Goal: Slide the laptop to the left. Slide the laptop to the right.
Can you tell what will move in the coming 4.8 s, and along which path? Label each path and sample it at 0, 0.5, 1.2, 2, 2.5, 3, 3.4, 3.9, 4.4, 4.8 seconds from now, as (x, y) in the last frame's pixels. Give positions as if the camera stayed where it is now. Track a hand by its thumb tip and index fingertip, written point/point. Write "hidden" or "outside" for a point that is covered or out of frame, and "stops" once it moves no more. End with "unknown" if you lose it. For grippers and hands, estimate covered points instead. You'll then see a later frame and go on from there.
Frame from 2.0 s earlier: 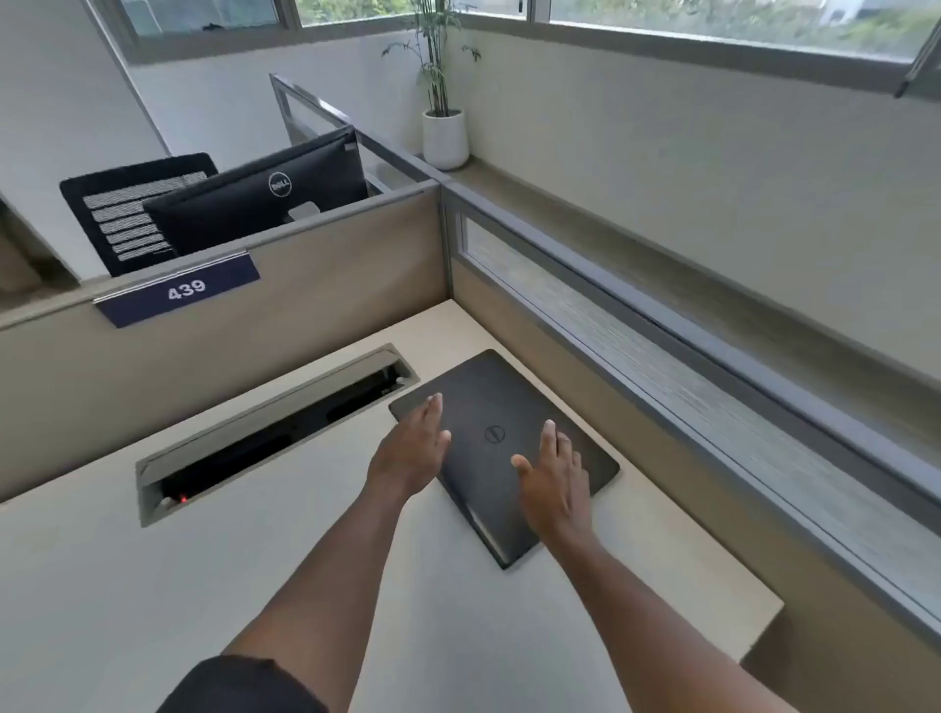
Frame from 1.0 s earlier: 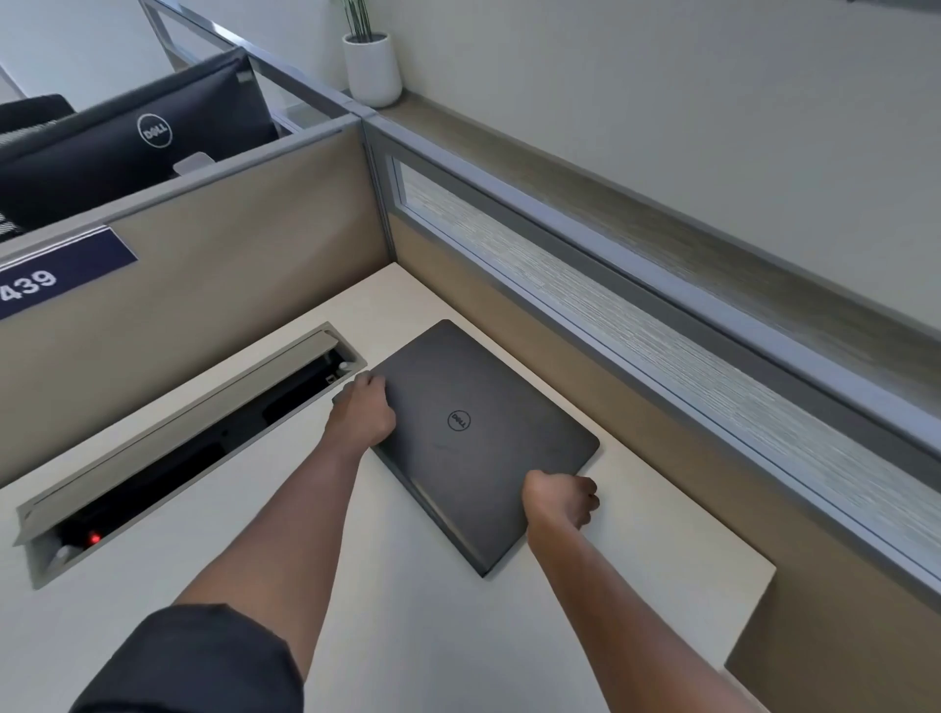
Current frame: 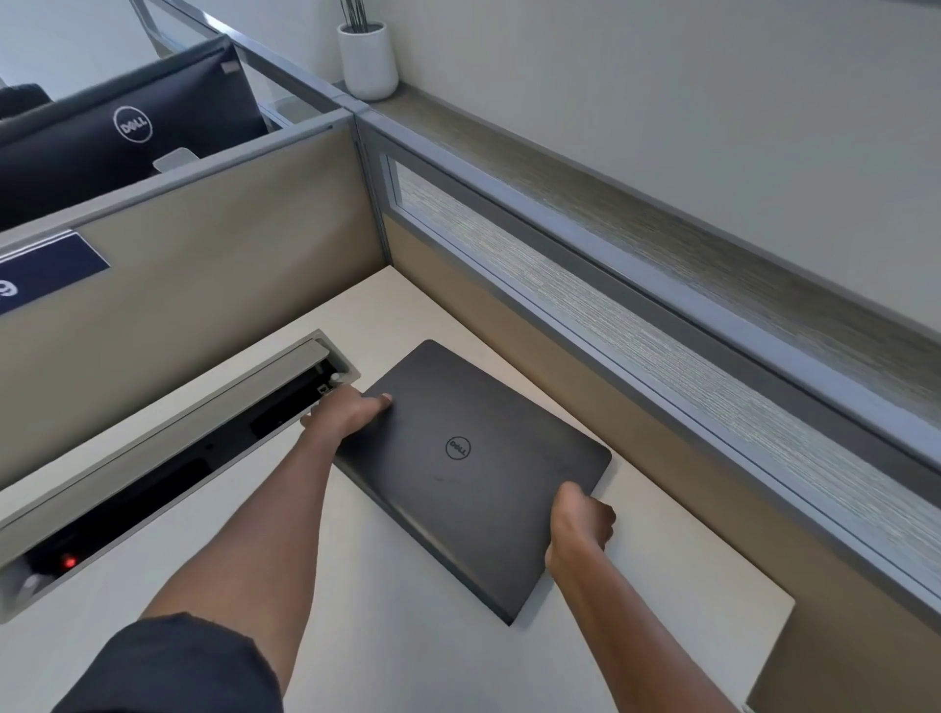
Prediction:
dark gray Dell laptop: (460, 454) (437, 500) (249, 617) (218, 635) (223, 632) (220, 638) (212, 645) (209, 650) (214, 641) (223, 634)
left hand: (393, 393)/(367, 410) (329, 480)/(315, 497) outside outside outside outside outside outside outside outside
right hand: (561, 495)/(566, 506) (556, 499)/(548, 504) (366, 503)/(362, 513) (317, 511)/(327, 525) (320, 509)/(346, 515) (327, 513)/(347, 521) (328, 512)/(342, 481) (280, 520)/(278, 484) (211, 553)/(201, 508) (200, 567)/(193, 523)

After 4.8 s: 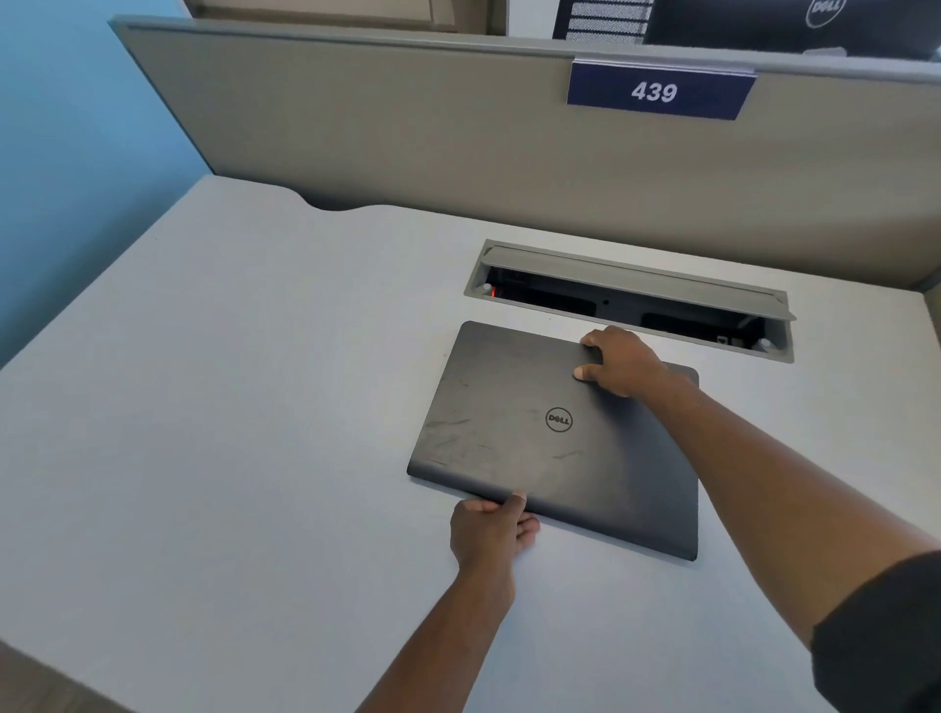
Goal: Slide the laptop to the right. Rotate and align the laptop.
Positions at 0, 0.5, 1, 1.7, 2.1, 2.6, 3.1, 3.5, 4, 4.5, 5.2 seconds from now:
dark gray Dell laptop: (559, 425) (559, 424) (579, 428) (551, 426) (549, 425) (559, 417) (559, 407) stops
left hand: (524, 499)/(517, 513) (539, 483)/(510, 497) (533, 460)/(499, 467) (490, 395)/(484, 391) (509, 364)/(510, 362) (562, 352)/(570, 344) (578, 353)/(593, 340) (577, 368)/(589, 335) (511, 437)/(508, 396) (481, 483)/(466, 415) (473, 471)/(470, 406)
right hand: (574, 373)/(587, 343) (578, 373)/(590, 345) (625, 387)/(651, 384) (641, 438)/(647, 457) (619, 499)/(613, 505) (575, 508)/(564, 511) (539, 499)/(528, 505) (544, 502)/(532, 511) (592, 493)/(601, 505) (636, 523)/(682, 474) (631, 524)/(675, 482)

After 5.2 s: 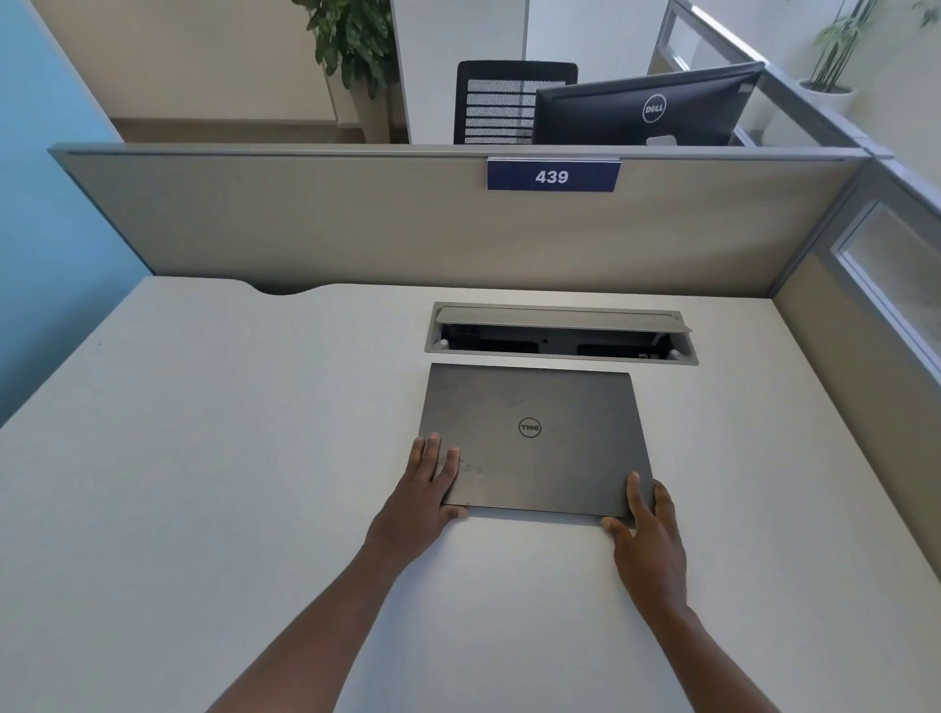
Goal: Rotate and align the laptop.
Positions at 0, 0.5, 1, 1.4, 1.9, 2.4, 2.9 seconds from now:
left hand: (467, 506)/(453, 447) (464, 508)/(451, 452) (463, 508)/(448, 450) (462, 510)/(449, 451) (506, 521)/(481, 457) (524, 493)/(505, 455) (524, 495)/(503, 457)
right hand: (611, 519)/(636, 475) (611, 520)/(635, 475) (611, 522)/(634, 476) (610, 523)/(634, 477) (574, 509)/(604, 459) (532, 496)/(549, 450) (533, 492)/(548, 452)

